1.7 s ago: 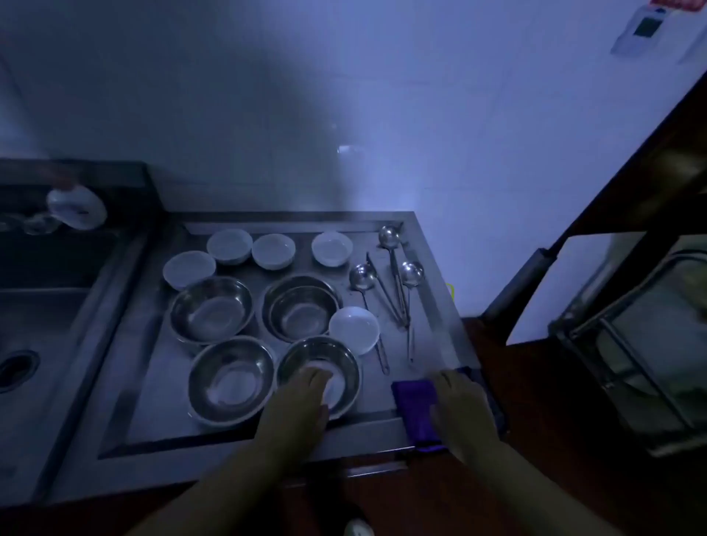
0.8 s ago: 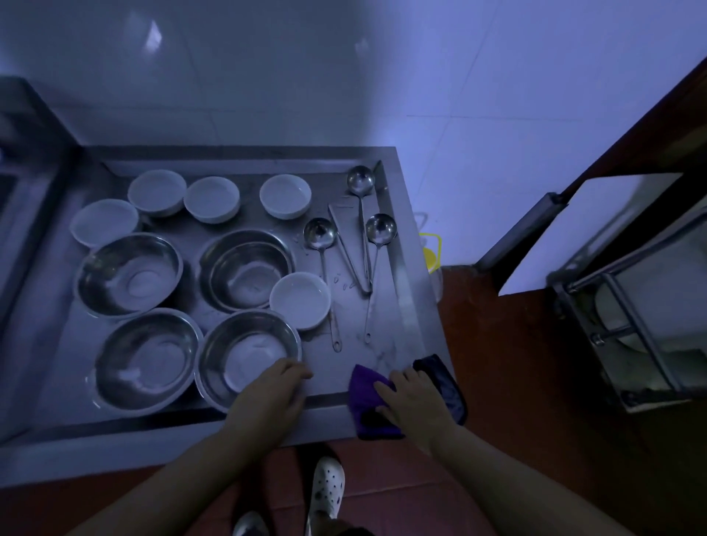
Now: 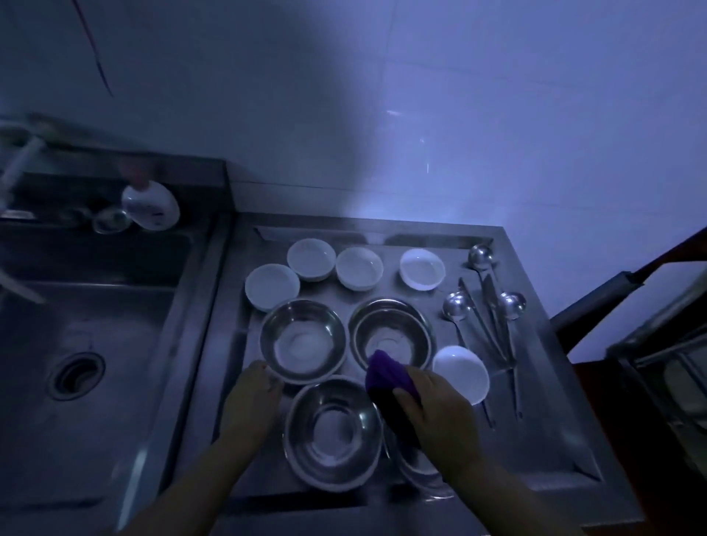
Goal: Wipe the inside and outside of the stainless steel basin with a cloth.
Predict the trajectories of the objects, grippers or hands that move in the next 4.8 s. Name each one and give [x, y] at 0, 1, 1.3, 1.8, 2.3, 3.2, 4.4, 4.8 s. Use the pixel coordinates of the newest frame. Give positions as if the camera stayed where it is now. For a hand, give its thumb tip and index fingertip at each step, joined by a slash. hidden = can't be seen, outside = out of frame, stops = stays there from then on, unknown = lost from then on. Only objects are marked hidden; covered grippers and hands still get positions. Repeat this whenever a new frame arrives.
purple cloth: [389, 387] [348, 377] [329, 326] [220, 275] [279, 265] [273, 247] [316, 292] [294, 251]
stainless steel basin: [303, 340] [290, 298] [281, 261] [240, 186] [249, 212] [260, 169] [303, 228] [302, 177]
left hand: [276, 379]/[281, 382] [242, 324]/[239, 317] [209, 281]/[213, 291] [194, 258]/[193, 220] [171, 262]/[179, 226] [219, 264]/[202, 213] [213, 280]/[225, 285] [252, 256]/[234, 212]
right hand: [397, 389]/[399, 372] [354, 372]/[355, 349] [343, 321]/[341, 293] [218, 337]/[225, 260] [288, 307]/[279, 247] [260, 286]/[246, 258] [320, 313]/[299, 301] [266, 303]/[261, 260]

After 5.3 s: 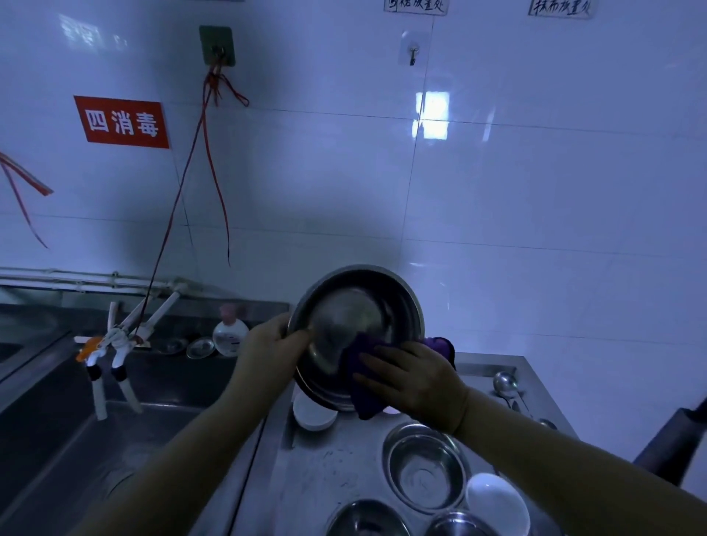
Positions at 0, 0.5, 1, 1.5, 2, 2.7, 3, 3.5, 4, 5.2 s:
purple cloth: [370, 370] [353, 376] [340, 374] [359, 341] [357, 361] [346, 371] [316, 391] [352, 395] [324, 409] [345, 403]
stainless steel basin: [356, 336] [358, 336] [352, 331] [350, 354] [338, 360] [337, 355] [340, 349] [321, 379] [318, 363] [315, 386]
left hand: [308, 333]/[310, 339] [312, 351]/[326, 343] [311, 358]/[311, 335] [298, 363]/[316, 337] [287, 359]/[309, 340] [293, 332]/[312, 330] [293, 337]/[308, 330] [289, 344]/[291, 318] [276, 380]/[285, 363] [270, 374]/[279, 376]
right hand: [372, 371]/[359, 371] [363, 384]/[348, 374] [346, 401]/[333, 373] [370, 366]/[356, 331] [364, 406]/[348, 385] [359, 401]/[339, 372] [312, 420]/[303, 387] [355, 399]/[347, 400] [350, 421]/[307, 398] [352, 421]/[334, 416]

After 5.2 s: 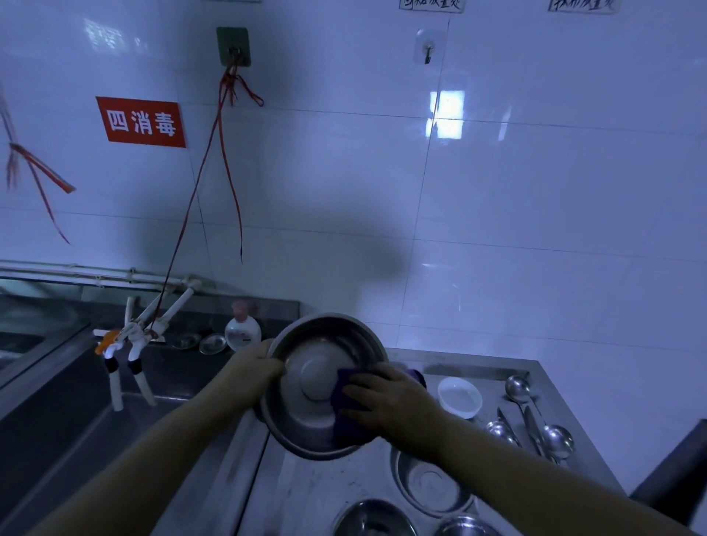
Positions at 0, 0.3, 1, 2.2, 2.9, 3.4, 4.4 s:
purple cloth: [353, 402] [364, 387] [378, 365] [353, 392] [344, 346] [326, 316] [357, 317]
stainless steel basin: [324, 385] [337, 368] [330, 367] [314, 360] [317, 350] [312, 359] [320, 351]
left hand: [280, 372]/[288, 374] [298, 356]/[275, 311] [288, 431]/[303, 437] [270, 417]/[282, 423] [293, 359]/[306, 356] [277, 321]/[310, 334] [274, 319]/[298, 335]
right hand: [361, 421]/[342, 415] [370, 415]/[355, 403] [385, 380]/[369, 366] [360, 395]/[337, 387] [341, 344]/[341, 303] [308, 340]/[309, 313] [348, 326]/[351, 296]

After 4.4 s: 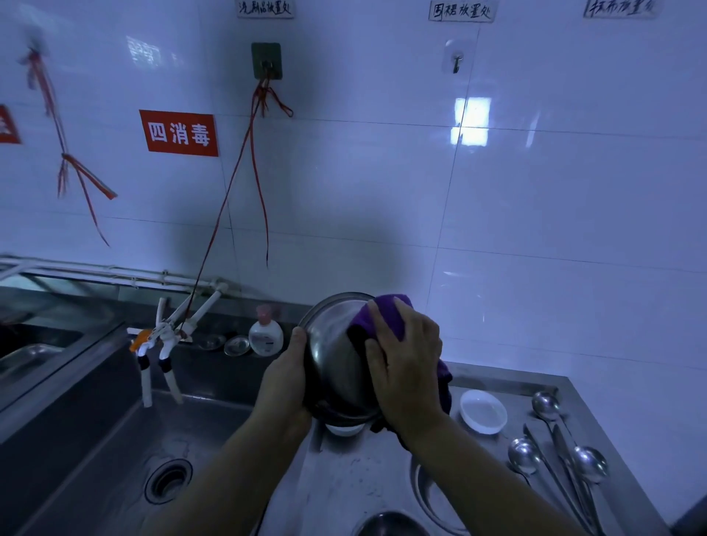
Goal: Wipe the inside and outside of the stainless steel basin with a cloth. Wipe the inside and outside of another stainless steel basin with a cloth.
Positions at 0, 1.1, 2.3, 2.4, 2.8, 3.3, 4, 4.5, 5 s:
purple cloth: [383, 326] [362, 323] [404, 340] [404, 347] [396, 361] [383, 364] [367, 448] [372, 467] [386, 493]
stainless steel basin: [345, 358] [348, 366] [346, 343] [345, 351] [351, 380] [353, 377] [320, 353] [258, 414] [274, 428]
left hand: [302, 325]/[324, 341] [320, 333]/[348, 337] [310, 343]/[335, 334] [305, 342]/[328, 335] [315, 341]/[336, 357] [349, 340]/[343, 371] [290, 335]/[301, 342] [253, 427]/[268, 411] [244, 500]/[258, 475]
right hand: [374, 335]/[377, 304] [346, 349]/[340, 322] [404, 347]/[394, 321] [408, 350]/[400, 323] [399, 342]/[381, 327] [379, 337]/[369, 322] [367, 375]/[356, 382] [375, 413]/[375, 397] [395, 440]/[399, 425]

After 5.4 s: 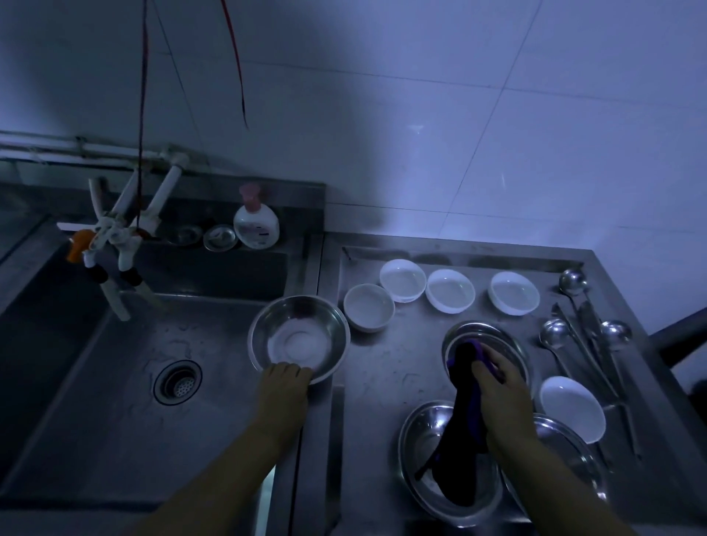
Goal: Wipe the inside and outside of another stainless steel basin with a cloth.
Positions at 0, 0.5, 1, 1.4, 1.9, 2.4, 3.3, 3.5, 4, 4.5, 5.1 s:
purple cloth: [464, 420] [531, 441] [649, 471] [661, 479] [655, 472] outside [580, 333] [610, 309] [626, 351] [681, 367] outside
stainless steel basin: [298, 339] [314, 348] stops
stainless steel basin: [555, 466] [555, 466] [555, 466] [555, 466] [560, 491] [580, 377] [656, 313] [687, 301] outside outside outside
left hand: [296, 392]/[302, 399] [385, 432]/[389, 404] [447, 464]/[434, 425] [525, 468]/[498, 451] [520, 460]/[508, 469] [533, 401]/[536, 379] [567, 284]/[591, 291] [588, 264]/[632, 274] [610, 287]/[675, 288] [658, 305]/[660, 340] [698, 321]/outside
right hand: [473, 361]/[474, 345] [548, 383]/[553, 365] [664, 416]/[669, 400] [669, 421]/[665, 402] [652, 412]/[651, 392] [688, 350]/outside [592, 367]/[568, 340] [620, 328]/[610, 320] [622, 375]/[605, 364] [633, 422]/[641, 349] [675, 369]/[654, 328]

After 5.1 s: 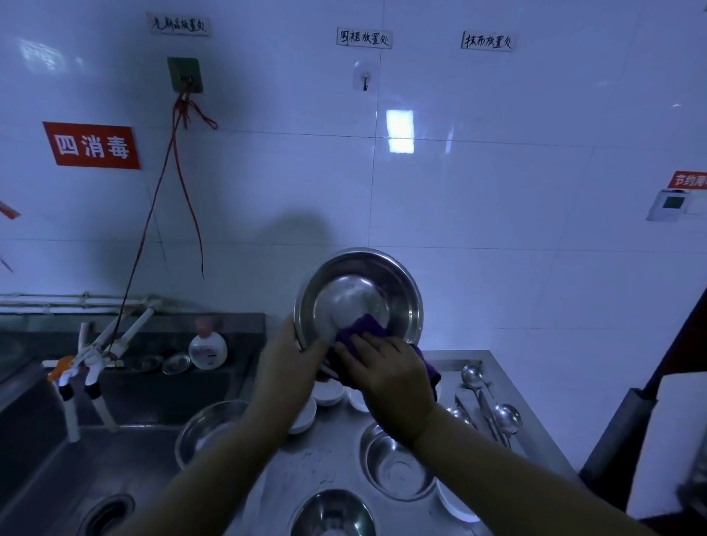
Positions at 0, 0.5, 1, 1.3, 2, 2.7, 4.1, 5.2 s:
purple cloth: [362, 340] [356, 358] [350, 348] [361, 356] [364, 360] [321, 368] [338, 376] [350, 395]
stainless steel basin: [358, 314] [355, 341] [357, 321] [361, 340] [362, 343] [329, 342] [325, 406] [337, 364]
left hand: [326, 333]/[327, 325] [304, 328]/[317, 323] [317, 343]/[327, 344] [320, 339]/[341, 330] [319, 347]/[340, 334] [285, 333]/[302, 337] [294, 369]/[301, 372] [327, 443]/[335, 412]
right hand: [344, 363]/[339, 347] [354, 377]/[336, 366] [335, 370]/[328, 344] [360, 377]/[346, 365] [365, 377]/[348, 365] [345, 425]/[310, 376] [351, 395]/[323, 386] [349, 420]/[341, 402]

